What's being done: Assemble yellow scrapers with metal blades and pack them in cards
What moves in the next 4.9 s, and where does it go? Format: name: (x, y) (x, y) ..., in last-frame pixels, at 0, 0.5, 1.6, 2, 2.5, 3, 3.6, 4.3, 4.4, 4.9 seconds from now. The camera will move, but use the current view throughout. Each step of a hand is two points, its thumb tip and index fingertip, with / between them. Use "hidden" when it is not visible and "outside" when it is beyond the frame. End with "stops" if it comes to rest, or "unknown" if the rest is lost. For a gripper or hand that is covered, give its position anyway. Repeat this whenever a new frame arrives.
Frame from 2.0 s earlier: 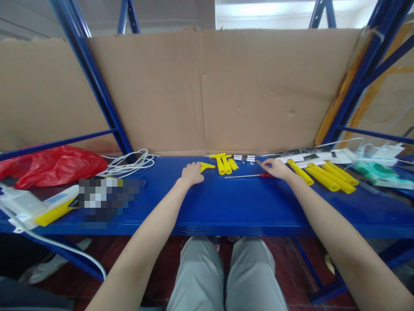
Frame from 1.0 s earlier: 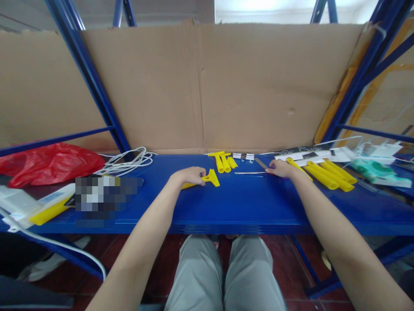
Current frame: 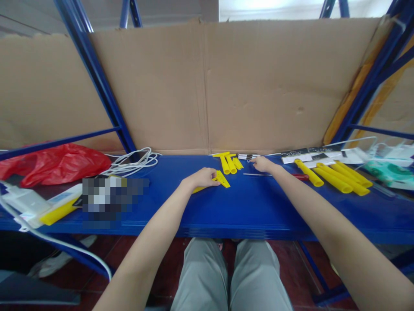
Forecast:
yellow scraper handle: (212, 181) (213, 181) (213, 181) (213, 180) (213, 179) (215, 174) stops
metal scraper blade: hidden hidden (267, 155) (268, 154) (258, 155) (231, 168) stops
left hand: (219, 184)/(215, 181) (220, 184)/(215, 181) (220, 183)/(215, 180) (220, 183)/(215, 181) (220, 181)/(214, 180) (222, 176)/(222, 174) (222, 176)/(222, 173) (221, 176)/(226, 166) (221, 176)/(226, 167) (222, 176)/(229, 170)
right hand: (255, 165)/(248, 163) (262, 163)/(258, 162) (264, 158)/(266, 161) (266, 156)/(269, 157) (256, 158)/(263, 160) (232, 175)/(237, 175) (232, 177)/(237, 181) stops

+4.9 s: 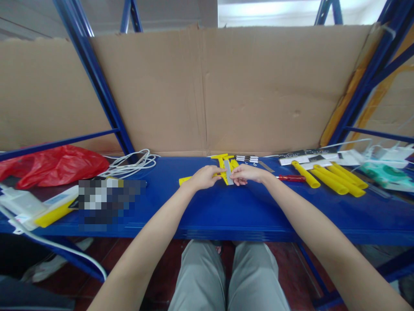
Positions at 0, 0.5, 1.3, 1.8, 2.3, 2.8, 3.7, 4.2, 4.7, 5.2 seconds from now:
yellow clamp plate: (235, 164) (235, 164) (235, 164) (235, 164) (235, 164) (235, 164) (236, 165) (235, 165) (237, 163) (241, 157)
right hand: (230, 178)/(234, 182) (228, 167)/(231, 170) (228, 165)/(232, 169) (226, 166)/(233, 169) (228, 163)/(233, 168) (243, 162)/(239, 165) (243, 171)/(236, 168) (243, 170)/(236, 169) (240, 170)/(235, 171) (246, 157)/(244, 156)

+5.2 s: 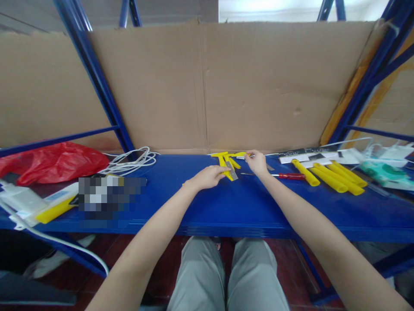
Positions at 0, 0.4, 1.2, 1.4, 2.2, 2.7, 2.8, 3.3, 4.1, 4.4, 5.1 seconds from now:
metal scraper blade: (232, 171) (232, 170) (232, 170) (232, 171) (233, 173) (233, 173) (233, 174) (234, 175) (232, 182) (232, 182) (234, 184)
yellow clamp plate: (241, 155) (244, 152) (246, 162) (246, 167) (236, 166) (237, 164) (237, 165) (236, 166) (238, 166) (238, 167) (230, 178)
left hand: (224, 175)/(232, 170) (224, 174)/(231, 170) (224, 175)/(231, 168) (224, 175)/(231, 168) (224, 176)/(228, 170) (225, 177)/(233, 173) (225, 177)/(232, 174) (226, 178)/(233, 173) (224, 184)/(231, 183) (224, 184)/(230, 184) (222, 185)/(227, 176)
right hand: (246, 155)/(244, 154) (249, 152)/(250, 149) (244, 155)/(245, 156) (241, 162)/(241, 162) (233, 160)/(235, 157) (236, 159)/(238, 156) (235, 160)/(237, 157) (235, 159)/(238, 156) (236, 160)/(237, 157) (236, 162)/(237, 159) (231, 174)/(232, 168)

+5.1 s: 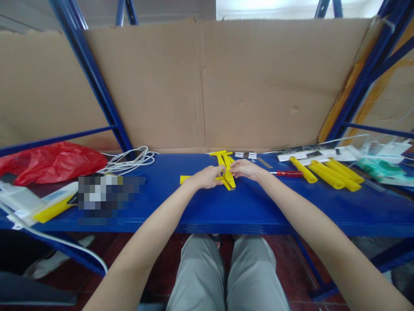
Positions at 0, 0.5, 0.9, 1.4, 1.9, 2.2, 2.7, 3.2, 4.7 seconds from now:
yellow scraper handle: (210, 179) (210, 179) (210, 178) (215, 174) (214, 174) (209, 170) (208, 171) (207, 173) (212, 178)
metal scraper blade: (233, 182) hidden hidden hidden hidden hidden (229, 163) hidden (235, 177)
yellow clamp plate: (229, 176) (228, 180) (228, 179) (233, 171) (233, 171) (227, 166) (226, 166) (224, 170) (232, 177)
left hand: (221, 183)/(225, 174) (222, 183)/(226, 176) (222, 182)/(226, 180) (226, 175)/(233, 167) (225, 174)/(233, 170) (219, 169)/(227, 165) (218, 170)/(227, 166) (216, 172)/(226, 168) (226, 180)/(233, 175)
right hand: (229, 173)/(230, 166) (227, 174)/(229, 168) (232, 169)/(235, 170) (227, 165)/(230, 165) (229, 163)/(229, 164) (228, 169)/(228, 168) (226, 172)/(227, 170) (222, 175)/(227, 174) (261, 163)/(254, 159)

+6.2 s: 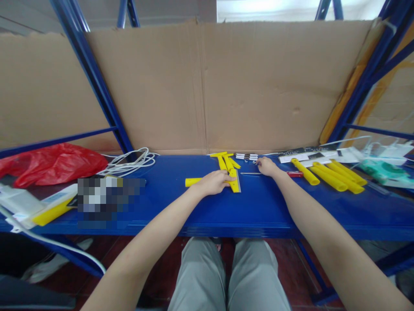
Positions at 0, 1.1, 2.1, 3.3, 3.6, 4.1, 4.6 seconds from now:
small metal screw: hidden hidden hidden (249, 162) (249, 162) (246, 162) (235, 168)
right hand: (260, 164)/(255, 163) (264, 169)/(260, 171) (233, 165)/(235, 164) (253, 162)/(247, 162) (250, 163)/(248, 165) (244, 164)/(242, 166) (233, 172)/(233, 173)

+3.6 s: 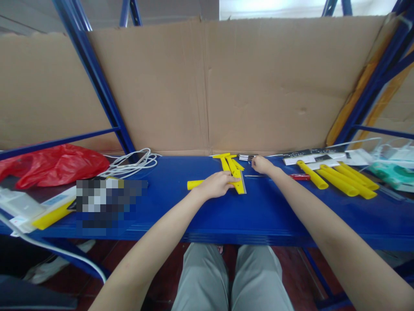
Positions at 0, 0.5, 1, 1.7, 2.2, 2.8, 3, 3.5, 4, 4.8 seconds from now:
small metal screw: (252, 163) (250, 163) (239, 171) stops
right hand: (253, 165)/(252, 167) (248, 165)/(246, 168) (237, 174)/(237, 175) (239, 175)/(238, 176) (242, 176)/(241, 176) (241, 176)/(242, 177) (243, 175)/(240, 177) (242, 175)/(241, 178) (241, 174)/(239, 177) (239, 173)/(239, 173)

